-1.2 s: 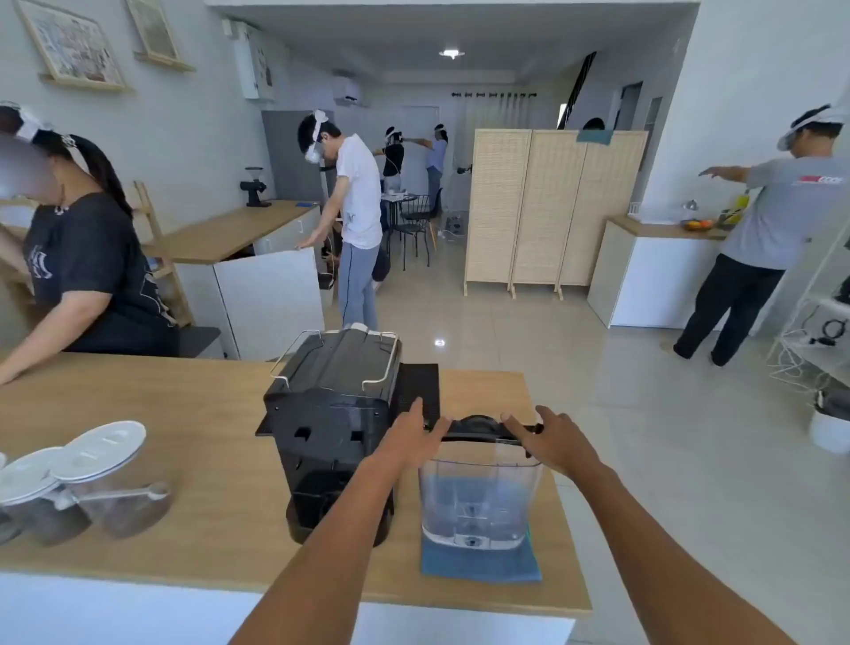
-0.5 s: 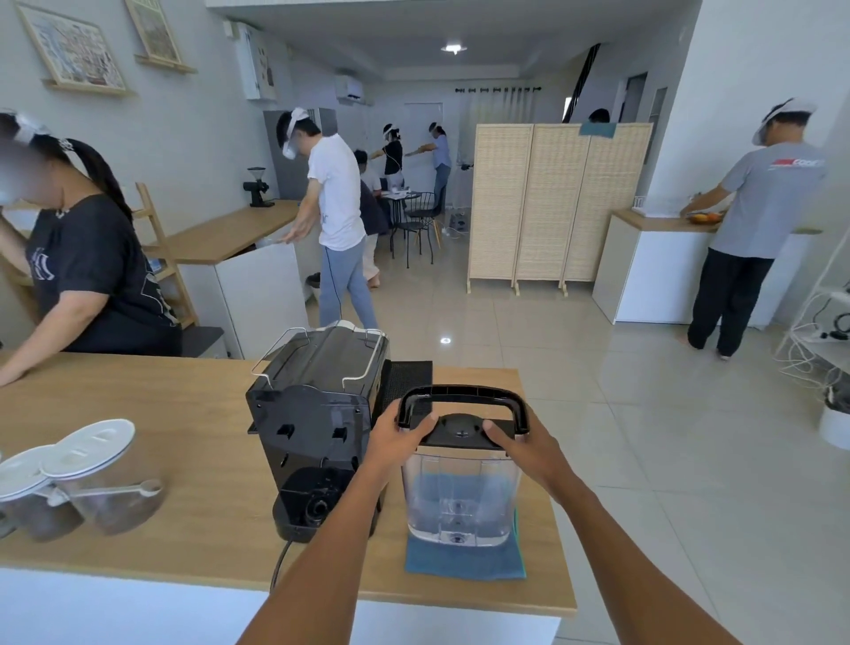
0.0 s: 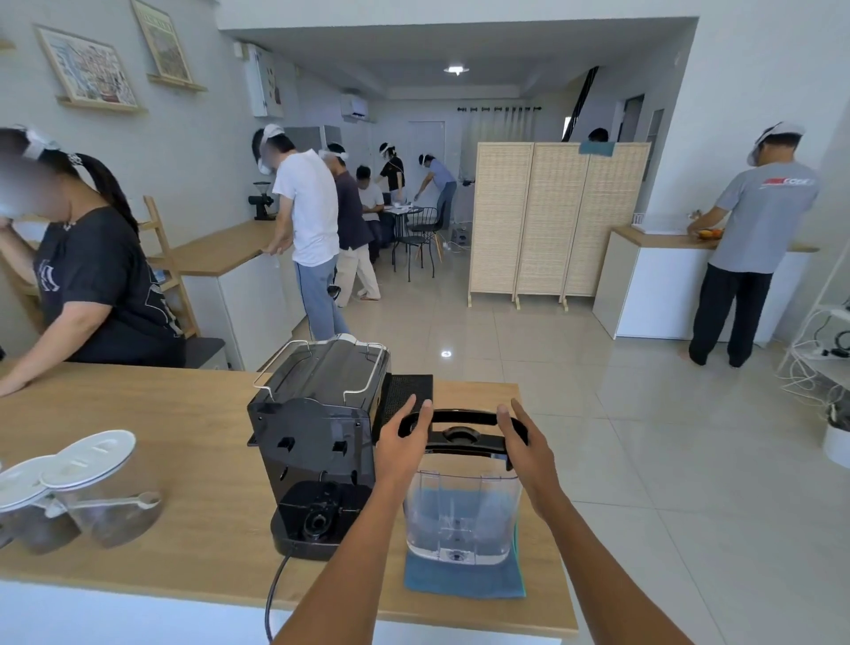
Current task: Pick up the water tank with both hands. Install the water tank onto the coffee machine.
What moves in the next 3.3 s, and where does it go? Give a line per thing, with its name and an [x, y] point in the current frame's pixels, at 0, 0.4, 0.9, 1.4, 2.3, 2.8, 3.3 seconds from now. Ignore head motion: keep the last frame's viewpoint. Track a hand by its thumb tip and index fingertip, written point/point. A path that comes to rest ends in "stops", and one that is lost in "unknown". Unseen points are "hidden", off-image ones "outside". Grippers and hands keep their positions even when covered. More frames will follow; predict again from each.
clear water tank with black lid: [461, 495] [459, 497] [461, 496] [429, 493] [286, 465] [287, 467] [287, 472]
left hand: [430, 401]/[417, 392] [432, 432]/[410, 401] [447, 484]/[431, 421] [405, 482]/[391, 422] [281, 446]/[248, 389] [281, 453]/[259, 399] [281, 466]/[257, 401]
right hand: [502, 409]/[512, 398] [499, 441]/[514, 407] [477, 488]/[504, 421] [447, 492]/[473, 420] [283, 464]/[350, 391] [286, 466]/[350, 401] [286, 468]/[350, 404]

